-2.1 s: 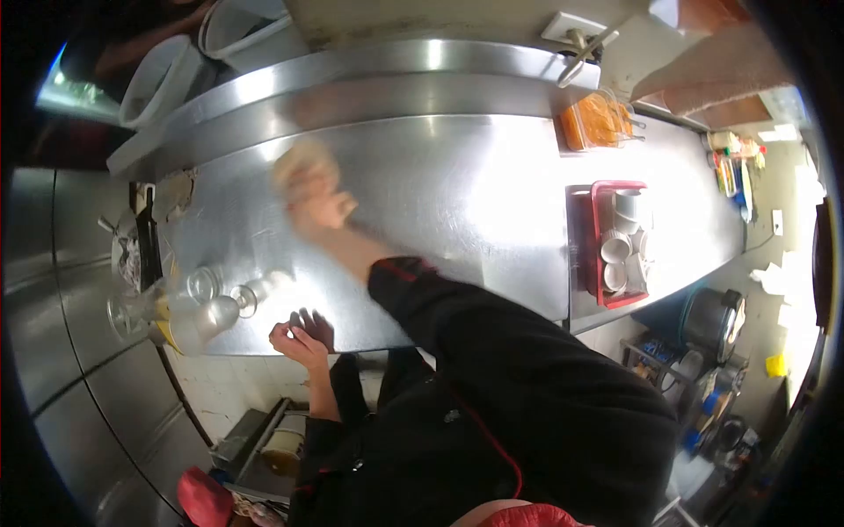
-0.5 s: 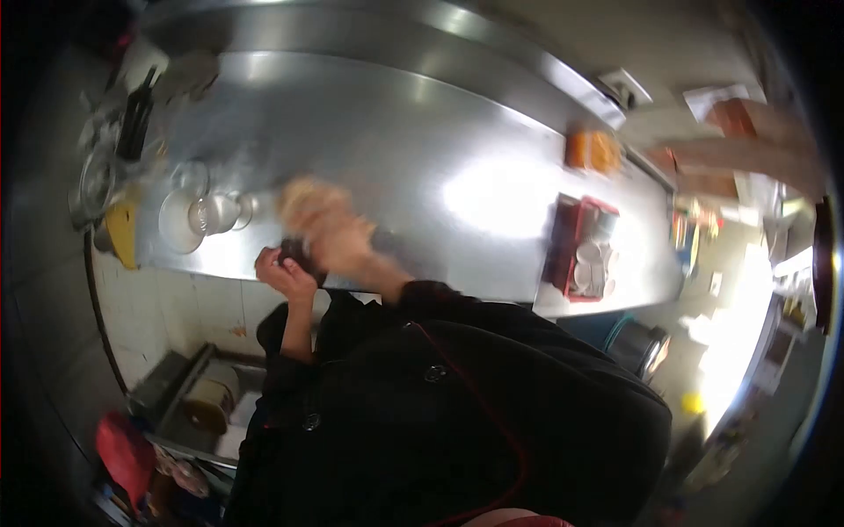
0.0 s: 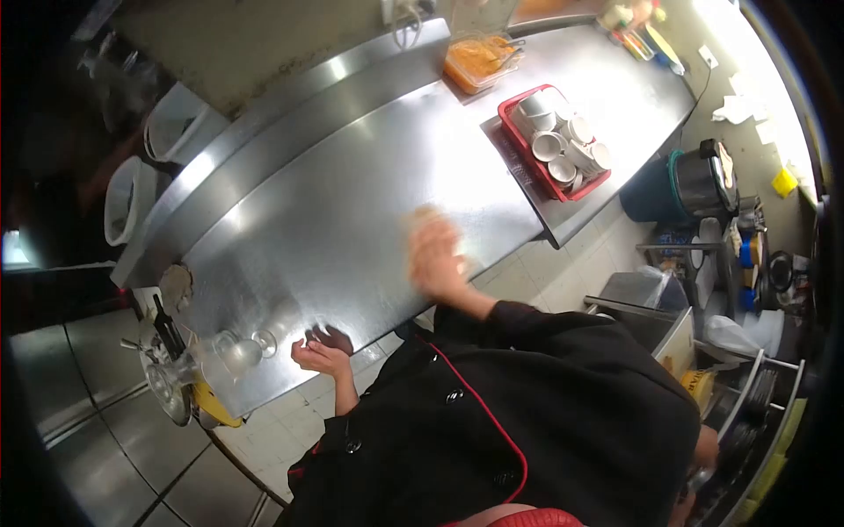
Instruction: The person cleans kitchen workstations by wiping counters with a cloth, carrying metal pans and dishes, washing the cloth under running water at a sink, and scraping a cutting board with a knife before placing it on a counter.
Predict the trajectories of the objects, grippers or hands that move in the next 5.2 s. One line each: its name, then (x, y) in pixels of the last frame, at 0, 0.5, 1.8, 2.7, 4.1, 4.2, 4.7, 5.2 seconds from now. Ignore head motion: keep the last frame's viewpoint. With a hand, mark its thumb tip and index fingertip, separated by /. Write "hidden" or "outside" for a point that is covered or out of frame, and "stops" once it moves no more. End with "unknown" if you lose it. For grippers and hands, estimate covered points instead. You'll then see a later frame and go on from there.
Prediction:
beige cleaning cloth: (427, 237) (483, 135) (387, 277) (387, 277) (372, 275) (385, 260) (588, 180) (534, 142)
red basket of white ramekins: (555, 142) (555, 142) (555, 142) (563, 143) (401, 127) stops
left hand: (311, 342)/(301, 340) (313, 338)/(304, 341) (461, 168)/(465, 169) (525, 133)/(533, 145) (407, 167)/(425, 171) (415, 180)/(427, 183) (515, 159)/(516, 160) (488, 83)/(470, 93)
right hand: (422, 262)/(427, 229) (467, 146)/(482, 123) (619, 133)/(619, 126) (595, 131)/(594, 136) (412, 302)/(395, 295) (433, 273)/(420, 273) (580, 198)/(579, 173) (530, 159)/(533, 134)

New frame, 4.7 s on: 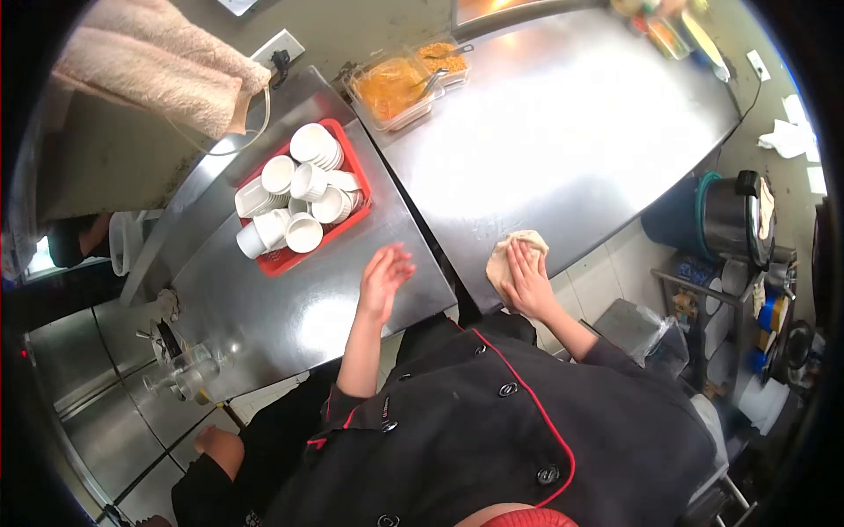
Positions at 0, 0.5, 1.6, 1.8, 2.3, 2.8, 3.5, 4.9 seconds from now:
beige cleaning cloth: (514, 260) (462, 195) (404, 88) (373, 103) (483, 202) (468, 231) (462, 217) (640, 81)
large clear container of orange food: (392, 91) (392, 90) (419, 156) (415, 184) (422, 137) (407, 99) (386, 89) (386, 89)
left hand: (384, 252)/(396, 246) (395, 126)/(390, 132) (402, 234)/(384, 209) (404, 266)/(382, 241) (404, 207)/(391, 186) (391, 130)/(403, 127) (408, 158)/(404, 160) (441, 82)/(445, 76)
right hand: (503, 279)/(509, 244) (455, 217)/(464, 183) (397, 107)/(397, 83) (381, 110)/(365, 100) (461, 216)/(442, 212) (473, 247)/(454, 246) (475, 226)/(457, 214) (648, 84)/(634, 71)

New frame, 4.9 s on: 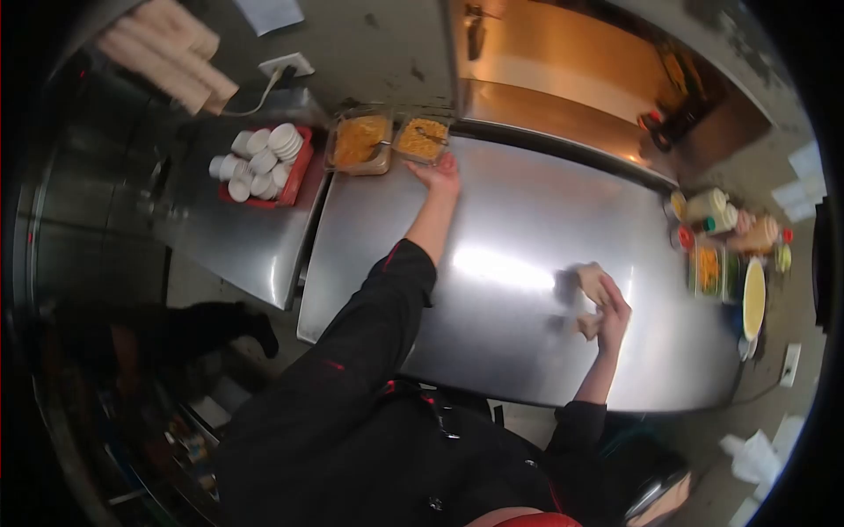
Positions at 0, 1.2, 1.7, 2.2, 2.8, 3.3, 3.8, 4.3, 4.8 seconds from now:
beige cleaning cloth: (591, 292) (284, 329) (292, 406) (281, 336) (305, 474) stops
small clear container of orange food: (422, 140) (395, 95) stops
white cutting board: hidden (355, 519) (355, 519) (373, 498) (365, 508) (349, 504) (327, 510) (311, 500) (327, 484)
left hand: (402, 160)/(431, 158) (320, 405)/(323, 399) (368, 520)/(362, 523) outside (411, 524)/(403, 526) (392, 513)/(386, 517) (339, 495)/(346, 501) (302, 467)/(319, 475) (323, 454)/(332, 463)
right hand: (603, 303)/(600, 279) (321, 310)/(299, 310) (302, 345)/(291, 344) (303, 285)/(289, 275) (290, 372)/(276, 372) (242, 385)/(240, 387) (155, 365)/(156, 366) (149, 358)/(147, 359) (175, 376)/(174, 378)

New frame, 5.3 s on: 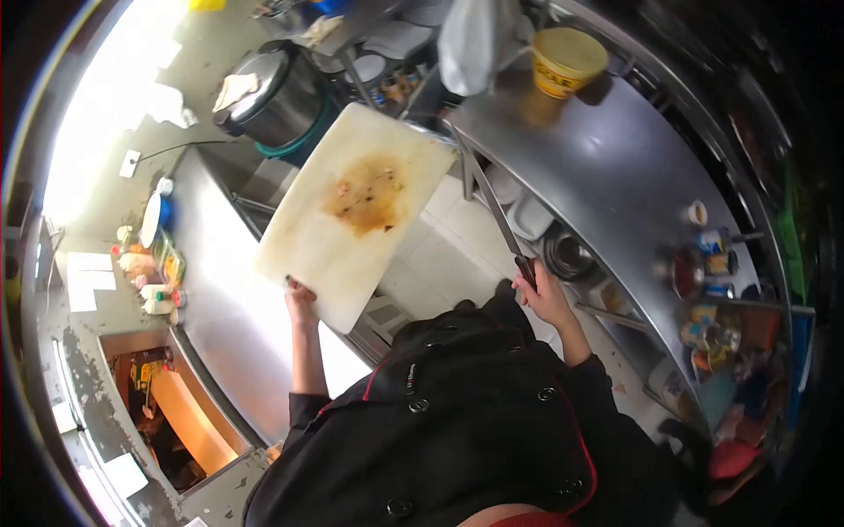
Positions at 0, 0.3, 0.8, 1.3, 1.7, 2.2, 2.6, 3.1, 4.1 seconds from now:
white cutting board: (355, 213) (353, 133) (370, 58) (393, 50) (398, 49) (394, 53) (388, 39) (393, 37) (398, 41)
long knife with black handle: (501, 219) (380, 161) (376, 77) (446, 117) (402, 55) (403, 55) (434, 113) (421, 125) (406, 54)
left hand: (309, 292)/(305, 276) (307, 175)/(306, 167) (336, 73)/(340, 67) (364, 46)/(370, 42) (382, 42)/(383, 44) (379, 47)/(382, 46) (363, 31)/(372, 25) (366, 24)/(374, 16) (375, 34)/(382, 27)
right hand: (519, 279)/(525, 271) (435, 199)/(442, 195) (395, 124)/(407, 125) (443, 132)/(446, 141) (389, 87)/(395, 95) (392, 73)/(395, 79) (428, 119)/(430, 125) (415, 134)/(419, 140) (390, 70)/(398, 78)

